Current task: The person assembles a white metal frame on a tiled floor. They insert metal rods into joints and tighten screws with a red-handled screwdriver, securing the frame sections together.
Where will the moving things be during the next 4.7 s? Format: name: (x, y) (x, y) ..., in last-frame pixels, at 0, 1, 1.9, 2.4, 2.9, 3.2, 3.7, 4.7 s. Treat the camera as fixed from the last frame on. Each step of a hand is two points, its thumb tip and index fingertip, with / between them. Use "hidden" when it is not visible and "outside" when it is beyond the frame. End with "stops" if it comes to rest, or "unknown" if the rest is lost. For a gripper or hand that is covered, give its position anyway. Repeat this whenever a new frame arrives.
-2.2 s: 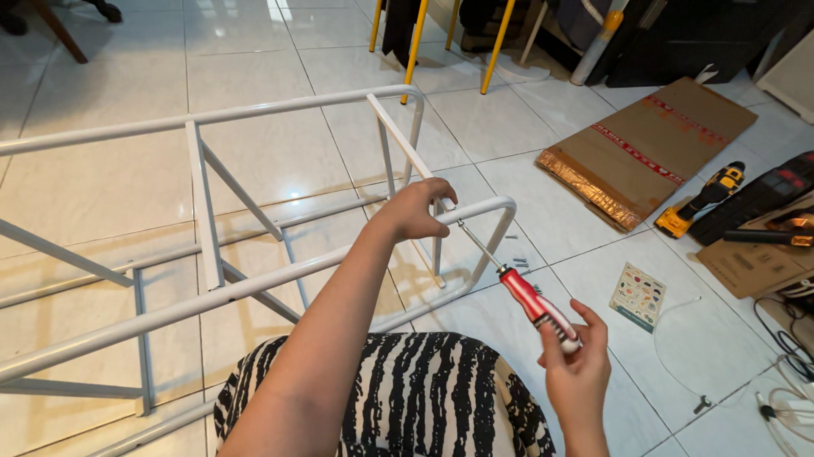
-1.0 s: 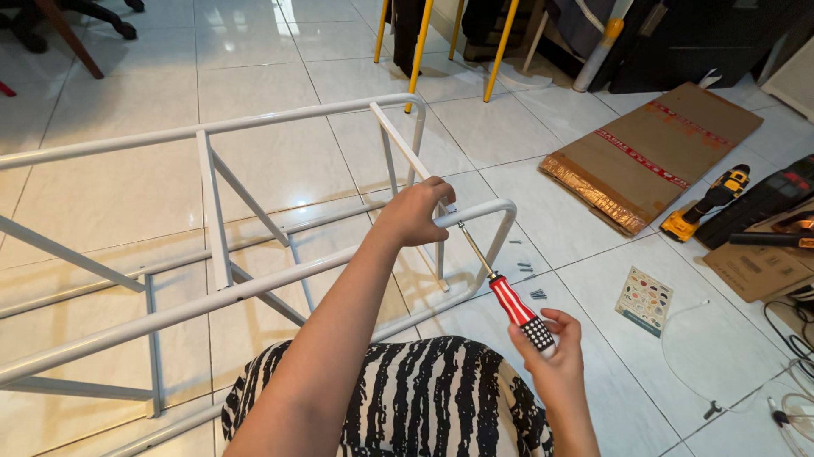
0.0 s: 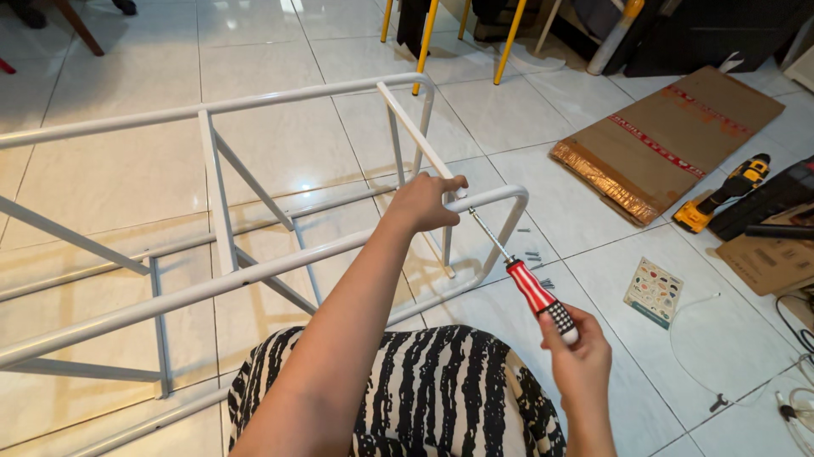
red-handled screwdriver: (527, 281) (515, 282) (522, 271) (520, 270) (514, 275) (509, 277) (522, 274) (519, 271)
right hand: (543, 315)/(558, 309) (560, 294)/(534, 304) (539, 312)/(560, 291) (575, 285)/(553, 313) (532, 315)/(552, 298) (553, 298)/(535, 298) (551, 315)/(564, 293) (562, 298)/(571, 290)

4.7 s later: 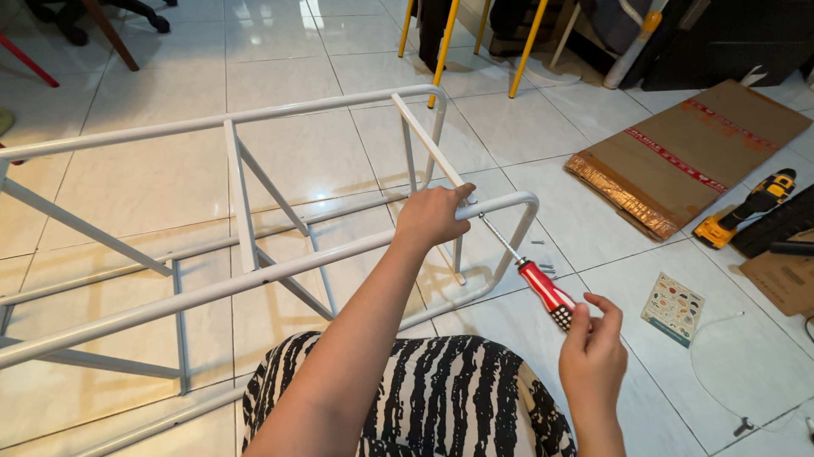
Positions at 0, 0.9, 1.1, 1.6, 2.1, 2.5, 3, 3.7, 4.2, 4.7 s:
right hand: (578, 306)/(588, 298) (574, 301)/(573, 302) (546, 317)/(581, 304) (561, 306)/(581, 294) (548, 316)/(585, 292) (567, 301)/(565, 309) (541, 311)/(573, 294) (556, 316)/(579, 298) (557, 318)/(573, 302) (588, 299)/(569, 302)

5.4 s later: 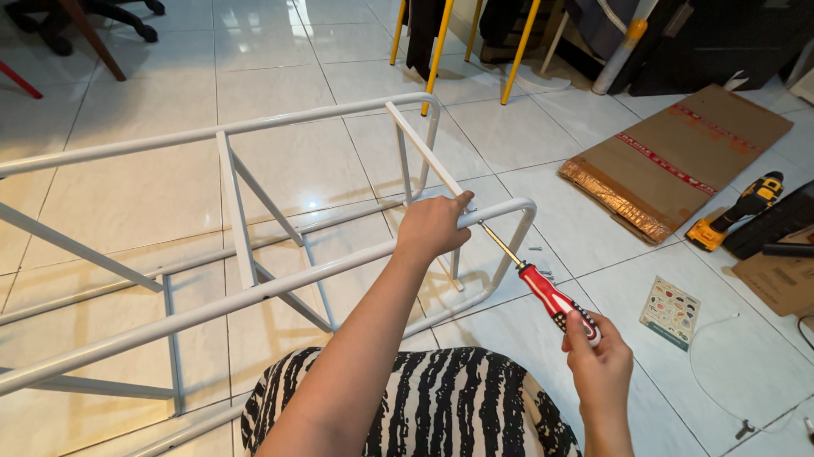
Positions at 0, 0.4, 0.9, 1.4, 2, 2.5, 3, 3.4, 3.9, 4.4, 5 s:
red-handled screwdriver: (539, 286) (534, 285) (528, 292) (525, 290) (588, 330) (577, 366) (550, 361) stops
white metal rack frame: (261, 254) (261, 254) (261, 254) (261, 254) (274, 239) (288, 226) (219, 259) (219, 259) (219, 259) (219, 259) (180, 286)
small silver screw: (481, 222) (481, 221) (480, 222) (478, 220) (476, 183) stops
small silver screw: hidden hidden hidden hidden hidden hidden hidden (547, 311) (544, 295) (379, 228) (376, 216)
left hand: (457, 232)/(469, 196) (458, 232)/(469, 197) (456, 232)/(467, 197) (456, 231)/(467, 197) (453, 200)/(465, 185) (450, 187)/(462, 158) (442, 304)/(442, 269) (421, 319)/(417, 290) (411, 302)/(412, 284) (295, 258)/(249, 196) (299, 264)/(300, 237)
right hand: (573, 314)/(570, 315) (577, 309)/(556, 324) (570, 318)/(543, 333) (568, 319)/(543, 340) (590, 366)/(568, 349) (549, 379)/(563, 395) (557, 329)/(556, 315) (553, 320)/(550, 315) (543, 299)/(545, 297) (387, 232)/(384, 223) (381, 217)/(380, 211)

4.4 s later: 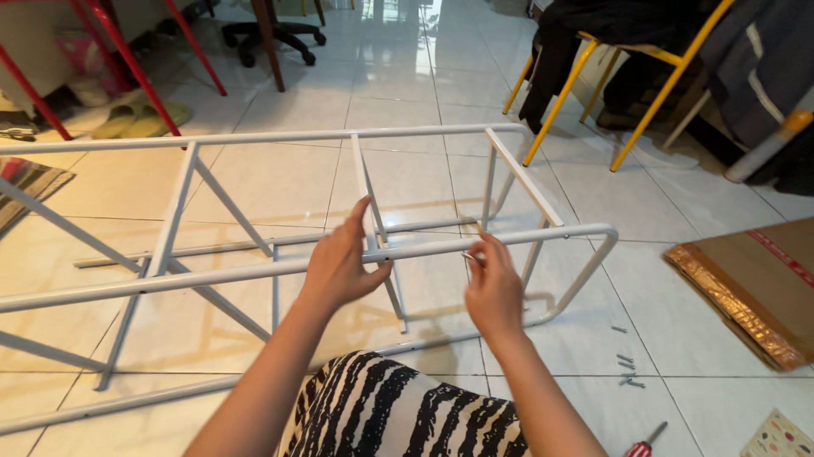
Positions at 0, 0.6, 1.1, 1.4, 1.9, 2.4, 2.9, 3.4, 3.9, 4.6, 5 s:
white metal rack frame: (293, 260) (290, 260) (290, 271) stops
small silver screw: (468, 255) (467, 243) (484, 251) (428, 282) stops
left hand: (388, 262)/(366, 199) (386, 269)/(393, 245) (410, 272)/(419, 244) (415, 274)/(416, 251) (417, 269)/(424, 268) (417, 268)/(426, 274) (417, 269)/(426, 275) (415, 271)/(427, 276) (410, 268)/(430, 276) (403, 275)/(425, 276) (420, 278)/(426, 275)
right hand: (475, 261)/(474, 251) (471, 246)/(472, 240) (488, 255)/(490, 250) (432, 291)/(436, 285) (432, 289)/(434, 288) (427, 285)/(431, 282) (438, 288)/(434, 283) (440, 290)/(430, 287) (439, 289)/(440, 287) (438, 290)/(430, 288) (440, 287)/(434, 285)

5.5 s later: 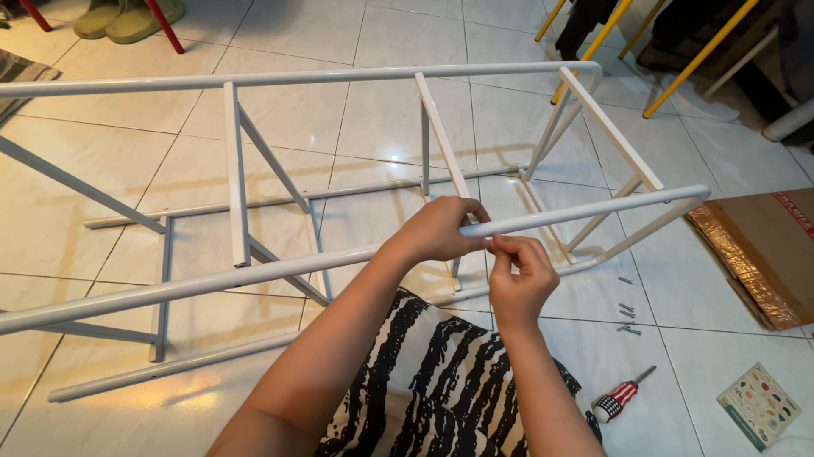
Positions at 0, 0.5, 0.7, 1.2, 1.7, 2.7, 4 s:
white metal rack frame: (338, 216) (339, 216) (341, 217) (342, 199) (340, 196) (345, 197) (347, 210)
small silver screw: (491, 239) (496, 240) (495, 242) (497, 250) stops
left hand: (487, 249)/(482, 227) (478, 238)/(480, 229) (472, 227)/(482, 224) (476, 231)/(483, 231) (477, 235)/(481, 237) (483, 248)/(486, 237) (458, 237)/(483, 207)
right hand: (501, 242)/(496, 241) (498, 243)/(502, 244) (498, 247)/(501, 250) (503, 255)/(505, 255) (499, 255)/(502, 256) (503, 261)/(507, 259) (493, 254)/(494, 230)

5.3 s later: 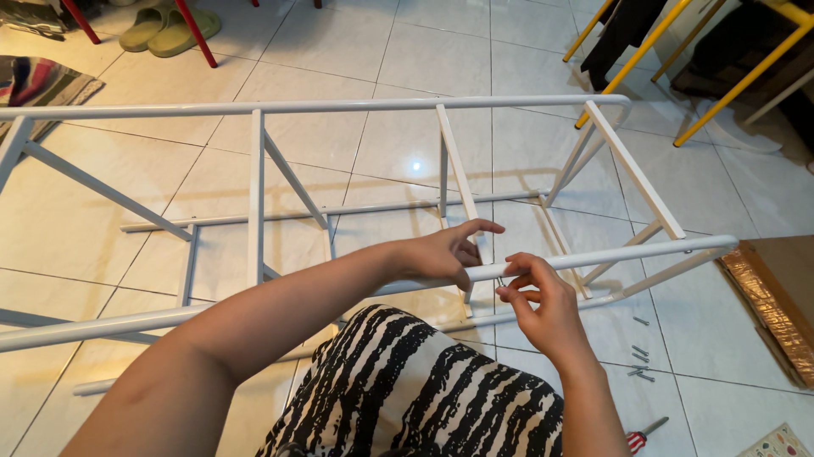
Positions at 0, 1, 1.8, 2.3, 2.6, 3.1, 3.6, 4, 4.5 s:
left hand: (466, 291)/(501, 231) (478, 292)/(509, 243) (482, 295)/(506, 247) (471, 289)/(488, 215) (485, 289)/(504, 270) (490, 292)/(493, 272) (477, 263)/(474, 268) (490, 284)/(487, 282) (490, 281)/(493, 284)
right hand: (503, 289)/(508, 261) (498, 291)/(503, 291) (501, 291)/(506, 294) (502, 293)/(509, 300) (503, 292)/(509, 301) (506, 291)/(508, 297) (507, 289)/(510, 292) (502, 290)/(506, 294) (506, 291)/(504, 294)

